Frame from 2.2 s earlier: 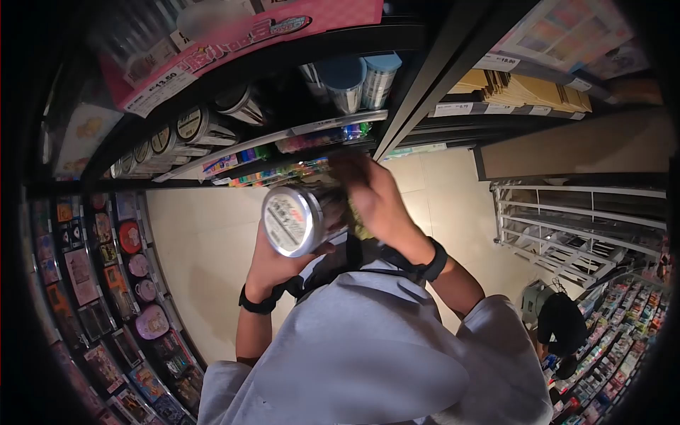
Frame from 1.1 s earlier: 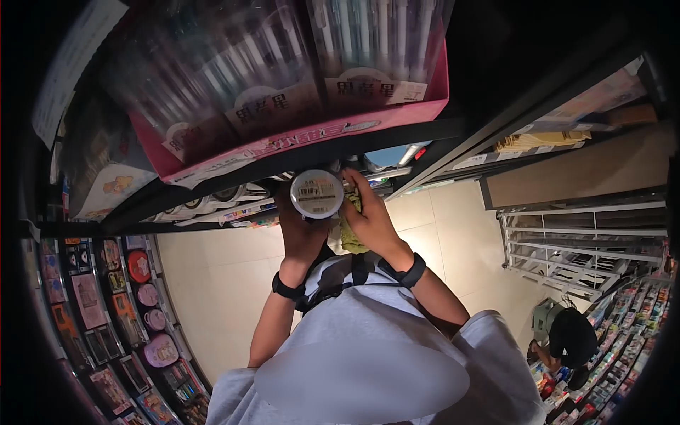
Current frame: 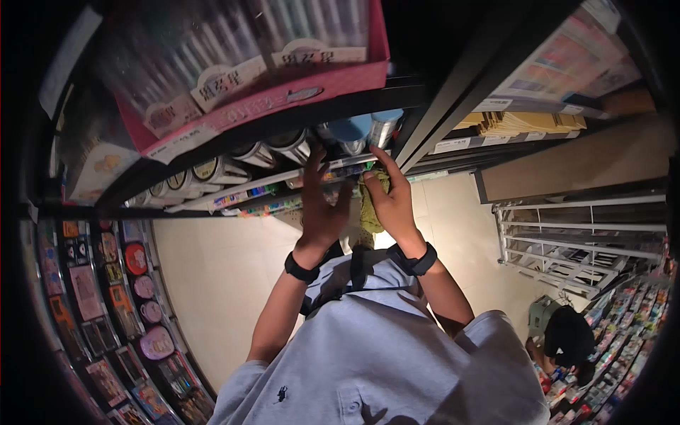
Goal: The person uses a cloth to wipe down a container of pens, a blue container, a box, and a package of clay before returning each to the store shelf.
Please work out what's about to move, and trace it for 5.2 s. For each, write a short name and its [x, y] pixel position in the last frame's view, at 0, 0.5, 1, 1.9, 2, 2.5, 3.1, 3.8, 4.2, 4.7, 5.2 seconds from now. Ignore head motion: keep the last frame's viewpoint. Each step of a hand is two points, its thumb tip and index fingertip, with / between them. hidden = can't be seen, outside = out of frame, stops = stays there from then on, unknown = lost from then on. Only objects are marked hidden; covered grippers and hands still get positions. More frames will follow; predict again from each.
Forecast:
green cloth: [372, 202] [378, 201] [330, 229] [358, 248] [353, 252] [351, 270] [335, 262] [360, 250] [350, 244] [362, 217] [365, 197]
blue-lidded tube container: [350, 133] [347, 175] [299, 219] [308, 231] [302, 232] [296, 238] [292, 236] [312, 225] [304, 211] [307, 185] [323, 175]
left hand: [344, 182]/[323, 148] [363, 182]/[338, 153] [323, 239]/[308, 204] [320, 242]/[293, 193] [316, 232]/[289, 193] [309, 257]/[299, 206] [308, 256]/[272, 184] [314, 252]/[309, 193] [311, 234]/[298, 173] [324, 222]/[317, 185] [330, 195]/[330, 158]
right hand: [370, 175]/[372, 150] [379, 175]/[377, 157] [328, 254]/[333, 190] [357, 262]/[337, 231] [346, 265]/[328, 231] [350, 279]/[322, 263] [330, 278]/[329, 227] [350, 267]/[334, 228] [342, 259]/[331, 218] [357, 232]/[344, 216] [357, 204]/[351, 172]

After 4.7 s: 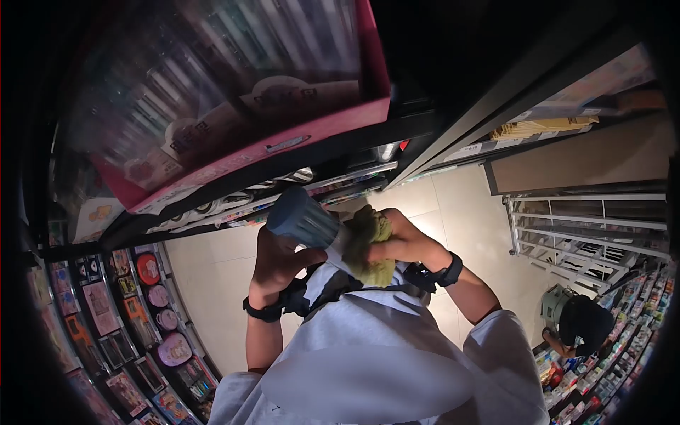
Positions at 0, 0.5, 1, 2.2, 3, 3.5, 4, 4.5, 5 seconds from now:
green cloth: [369, 246] [371, 224] [371, 203] [403, 215] [423, 221] [433, 261] [401, 282] [392, 290] [445, 275]
blue-lidded tube container: [307, 222] [324, 209] [345, 173] [342, 157] stops
blue-lidded tube container: [389, 151] [389, 151] [389, 151] [389, 151] [384, 188] [374, 259] [337, 291] [329, 304] [386, 289]
left hand: [329, 259]/[319, 218] [334, 226]/[331, 188] [342, 191]/[332, 154] [385, 196]/[360, 149] [399, 200]/[362, 169] [400, 276]/[362, 238] [362, 327]/[341, 254] [361, 340]/[347, 270] [418, 322]/[402, 251]
right hand: [364, 263]/[350, 245] [363, 230]/[355, 198] [362, 205]/[370, 163] [389, 219]/[399, 184] [414, 229]/[409, 188] [431, 270]/[418, 229] [389, 300]/[379, 248] [398, 300]/[390, 238] [439, 314]/[402, 251]

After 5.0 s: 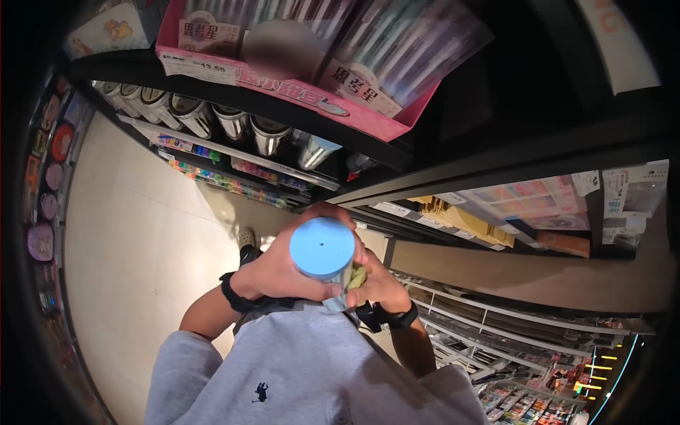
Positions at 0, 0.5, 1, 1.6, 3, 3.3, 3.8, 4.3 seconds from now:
green cloth: [357, 277] [277, 250] [282, 259] [368, 259] [345, 233] [344, 225] [350, 215] [349, 200]
blue-lidded tube container: [324, 254] [235, 208] [242, 222] [314, 238] [344, 195] [352, 181] [358, 168] [347, 161]
left hand: [336, 296]/[350, 231] [252, 237]/[249, 170] [233, 249]/[262, 174] [314, 273]/[323, 226] [320, 198]/[337, 175] [326, 194]/[334, 157] [330, 203]/[336, 154] [325, 195]/[340, 145]
right hand: [346, 304]/[324, 247] [240, 274]/[269, 216] [263, 282]/[261, 238] [346, 251]/[351, 245] [334, 227]/[334, 211] [331, 213]/[343, 191] [333, 205]/[360, 176] [334, 194]/[360, 169]

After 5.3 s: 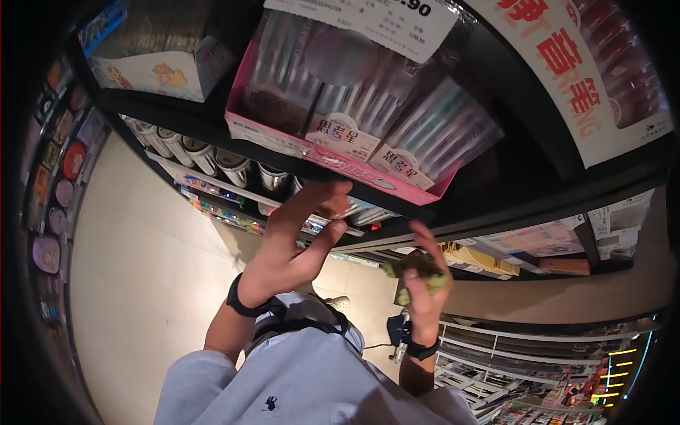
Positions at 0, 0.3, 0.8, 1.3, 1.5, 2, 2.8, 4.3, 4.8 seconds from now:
green cloth: [419, 274] [441, 241] [449, 257] [485, 326] [463, 318] [355, 314] [361, 315] [359, 294] [387, 275]
clear pack of pastel pens: [438, 133] [438, 133] [452, 164] [418, 295] [371, 294] [327, 294] [330, 273] [324, 266] [388, 264]
left hand: [338, 230]/[345, 187] [393, 215]/[407, 142] [404, 194]/[400, 131] [395, 306]/[405, 308] [340, 315]/[359, 283] [308, 309]/[320, 286] [318, 296]/[310, 261] [340, 282]/[309, 246] [362, 277]/[354, 231]
right hand: [405, 273]/[415, 237] [426, 234]/[448, 189] [440, 258]/[469, 203] [463, 332]/[477, 289] [478, 355]/[492, 282] [314, 338]/[343, 296] [336, 322]/[369, 263] [348, 282]/[360, 263] [428, 276]/[424, 245]

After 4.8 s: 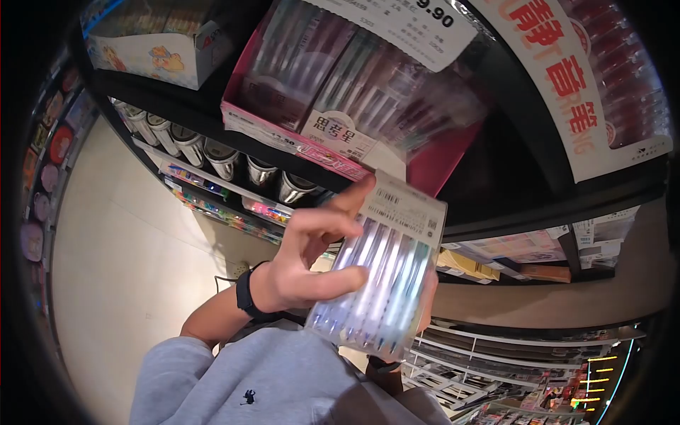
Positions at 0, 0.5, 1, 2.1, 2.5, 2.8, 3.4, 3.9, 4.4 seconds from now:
green cloth: [375, 277] [414, 252] [405, 234] [527, 300] [538, 280] [525, 301] [526, 320] [508, 305] [504, 299]
clear pack of pastel pens: [380, 266] [441, 190] [435, 141] hidden hidden hidden hidden hidden hidden
purple flower painting box: hidden hidden hidden [544, 258] [546, 258] [530, 281] [509, 314] [495, 315] [487, 310]
left hand: [355, 279]/[353, 232] [392, 190]/[393, 161] [395, 188]/[393, 133] [516, 294]/[528, 265] [527, 272]/[539, 250] [516, 282]/[530, 271] [500, 326]/[497, 314] [483, 330]/[489, 321] [475, 321]/[484, 312]
right hand: [418, 278]/[413, 248] [395, 258]/[438, 215] [387, 237]/[433, 187] [527, 298]/[527, 292] [537, 279]/[544, 270] [531, 289]/[532, 280] [530, 322]/[531, 311] [502, 317]/[508, 297] [499, 309]/[503, 291]

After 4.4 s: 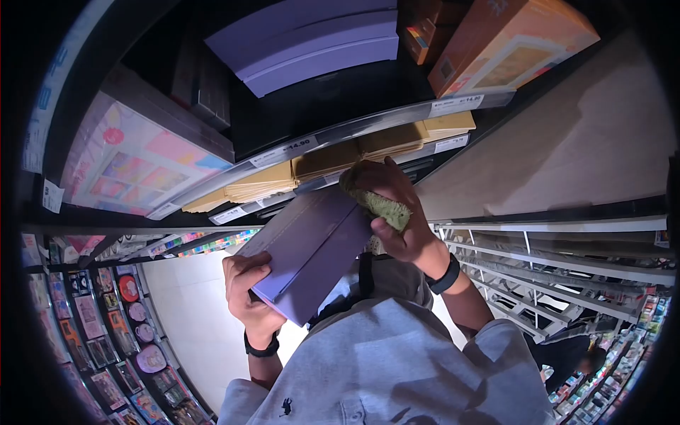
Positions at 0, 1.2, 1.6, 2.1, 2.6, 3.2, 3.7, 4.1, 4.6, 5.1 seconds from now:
green cloth: [377, 200] [335, 263] [360, 253] [299, 290] [455, 217] [437, 176] [410, 123] [381, 113] [418, 141] [400, 145]
purple flower painting box: [308, 253] [293, 261] [294, 266] [348, 233] [310, 287] [350, 186] [307, 42] [286, 51] [310, 59] [295, 64]
left hand: [299, 281]/[267, 271] [281, 283]/[260, 261] [271, 283]/[251, 264] [302, 270]/[285, 253] [234, 320]/[226, 316] [236, 206]/[215, 185] [276, 132]/[191, 106] [283, 128]/[197, 108] [286, 170]/[208, 139] [274, 157]/[204, 129]
right hand: [360, 234]/[359, 183] [334, 262]/[323, 235] [372, 253]/[347, 232] [314, 299]/[301, 275] [450, 225]/[451, 195] [451, 245]/[446, 177] [403, 138]/[421, 61] [376, 130]/[380, 87] [414, 152]/[434, 74] [396, 160]/[418, 80]

